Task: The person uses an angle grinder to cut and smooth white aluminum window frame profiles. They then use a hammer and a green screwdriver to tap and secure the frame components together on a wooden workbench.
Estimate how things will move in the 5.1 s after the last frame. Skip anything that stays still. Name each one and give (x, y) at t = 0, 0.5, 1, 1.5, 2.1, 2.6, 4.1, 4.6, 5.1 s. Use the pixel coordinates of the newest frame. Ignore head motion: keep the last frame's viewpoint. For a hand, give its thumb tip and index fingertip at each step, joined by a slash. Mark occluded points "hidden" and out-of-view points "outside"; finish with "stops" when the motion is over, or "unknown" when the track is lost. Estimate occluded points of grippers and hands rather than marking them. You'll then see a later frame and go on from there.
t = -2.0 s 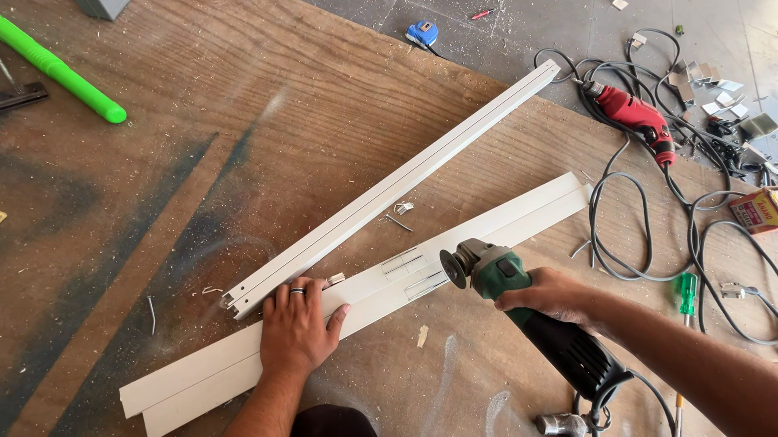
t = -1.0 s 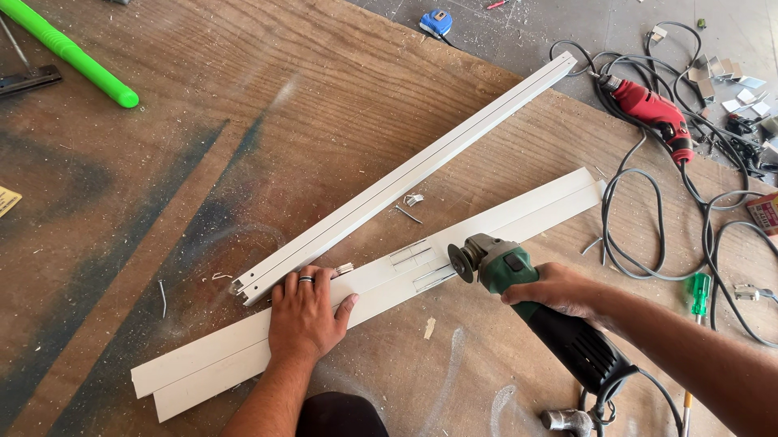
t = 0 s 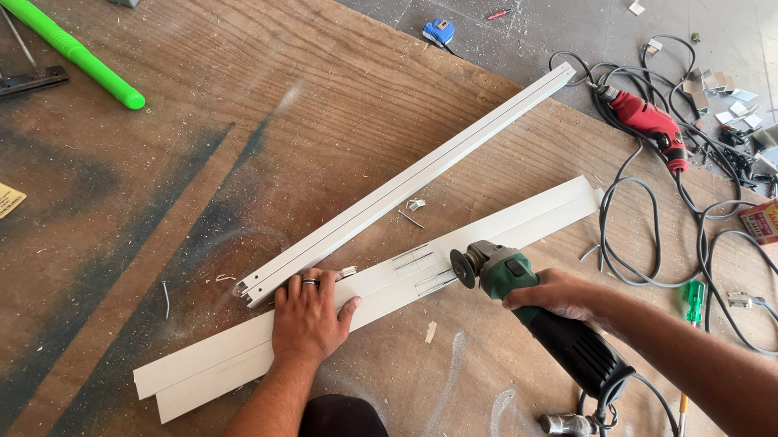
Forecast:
green and black angle grinder: (543, 317) (546, 313) (503, 337) (501, 337) (504, 337) (505, 337) (519, 290) stops
right hand: (510, 308)/(527, 301) (511, 302)/(526, 294) (472, 327)/(495, 318) (470, 326)/(494, 318) (473, 323)/(498, 318) (473, 324)/(497, 315) (484, 275)/(505, 270) stops

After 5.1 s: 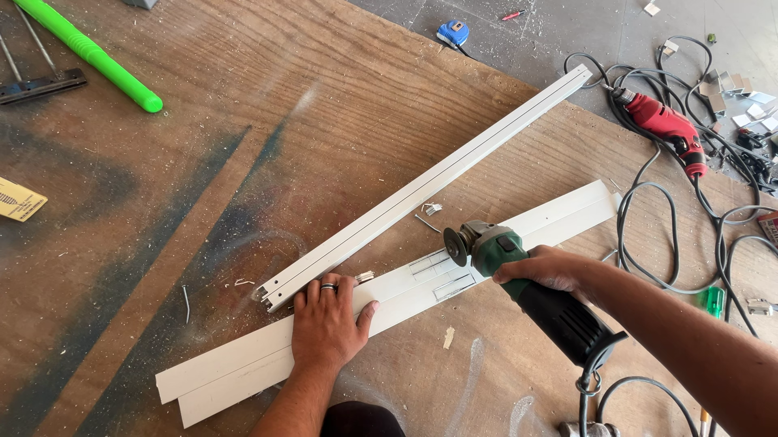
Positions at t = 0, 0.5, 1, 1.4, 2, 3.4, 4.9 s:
green and black angle grinder: (535, 296) (535, 297) (543, 296) (505, 311) (497, 313) (499, 314) outside
left hand: (374, 306)/(346, 284) (372, 305)/(347, 289) (371, 304)/(346, 285) (370, 302)/(343, 285) (371, 302)/(344, 285) (370, 303)/(343, 286) (388, 309)/(367, 272)
right hand: (498, 279)/(519, 274) (497, 282)/(517, 279) (508, 279)/(522, 276) (468, 296)/(490, 287) (458, 297)/(487, 290) (460, 301)/(487, 294) outside

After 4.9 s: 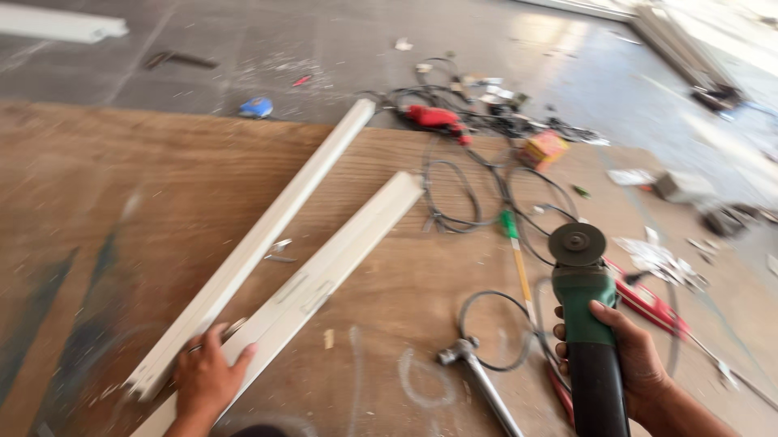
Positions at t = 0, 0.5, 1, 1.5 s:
green and black angle grinder: (590, 333) outside outside outside
left hand: (254, 348)/(223, 326) (339, 358)/(327, 329) (380, 379)/(371, 353) (373, 365)/(363, 343)
right hand: (596, 302)/(559, 312) outside outside outside

